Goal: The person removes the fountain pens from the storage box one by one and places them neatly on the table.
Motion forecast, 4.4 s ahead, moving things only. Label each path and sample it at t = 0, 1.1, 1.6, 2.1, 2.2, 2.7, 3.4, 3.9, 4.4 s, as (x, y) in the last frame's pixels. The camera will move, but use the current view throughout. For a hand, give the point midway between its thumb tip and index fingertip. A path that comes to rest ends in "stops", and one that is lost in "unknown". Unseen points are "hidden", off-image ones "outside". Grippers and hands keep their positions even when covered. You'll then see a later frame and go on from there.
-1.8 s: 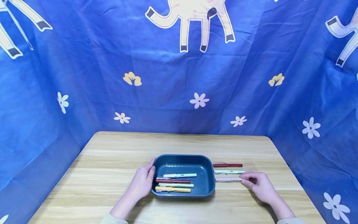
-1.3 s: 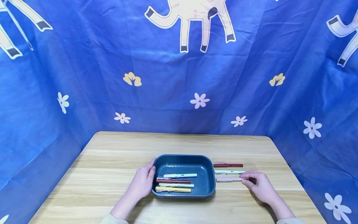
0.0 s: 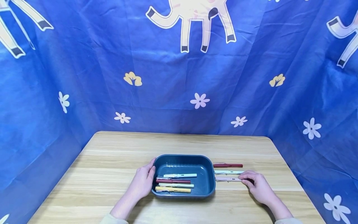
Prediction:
right hand: (231, 181) (231, 176) (228, 171) (220, 167) (218, 166) (207, 164) (192, 164) (184, 167) (177, 172)

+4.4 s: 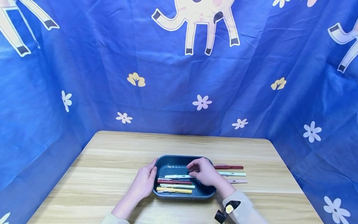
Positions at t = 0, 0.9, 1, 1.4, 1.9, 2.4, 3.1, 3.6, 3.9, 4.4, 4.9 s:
mint green fountain pen: (181, 177) (181, 175) (181, 174) (180, 171) (179, 166) (180, 163) (198, 163) (217, 167) (228, 170) (239, 175) (239, 185)
right hand: (179, 173) (178, 174) (178, 174) (177, 169) (177, 164) (180, 162) (199, 162) (218, 167) (230, 171) (241, 176) (241, 186)

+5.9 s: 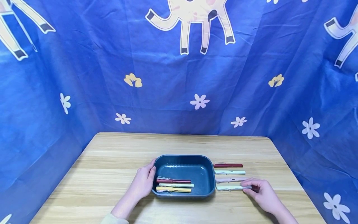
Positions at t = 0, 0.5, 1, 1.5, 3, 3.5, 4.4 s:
right hand: (233, 190) (232, 189) (232, 182) (224, 174) (182, 169) (173, 176) (170, 181)

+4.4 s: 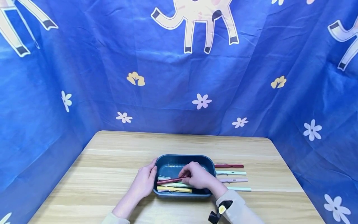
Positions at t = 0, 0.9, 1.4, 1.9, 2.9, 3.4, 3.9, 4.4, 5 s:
dark red fountain pen: (174, 180) (179, 171) (188, 166) (200, 166) (230, 172) (240, 180) (243, 192) (242, 198) (241, 201)
right hand: (171, 181) (175, 170) (185, 166) (198, 167) (227, 174) (238, 183) (240, 193) (238, 200) (236, 202)

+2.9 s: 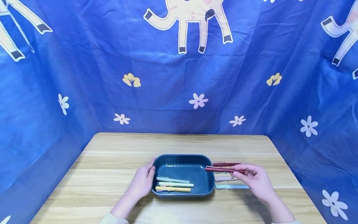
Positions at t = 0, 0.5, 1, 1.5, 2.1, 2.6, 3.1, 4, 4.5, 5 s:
dark red fountain pen: (225, 170) (235, 178) (238, 190) (237, 195) (237, 199) (236, 198) (237, 197) (230, 198) stops
right hand: (224, 173) (236, 181) (238, 191) (236, 198) (234, 200) (232, 200) (232, 200) (232, 193) (224, 181) (210, 175)

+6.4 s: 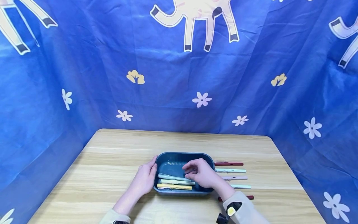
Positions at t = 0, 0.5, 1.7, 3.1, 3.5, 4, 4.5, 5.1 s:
gray-blue fountain pen: (175, 178) (174, 178) (175, 170) (209, 166) (221, 177) (231, 194) (239, 202) (241, 207)
right hand: (174, 174) (171, 179) (170, 170) (208, 168) (222, 178) (232, 194) (241, 203) (242, 209)

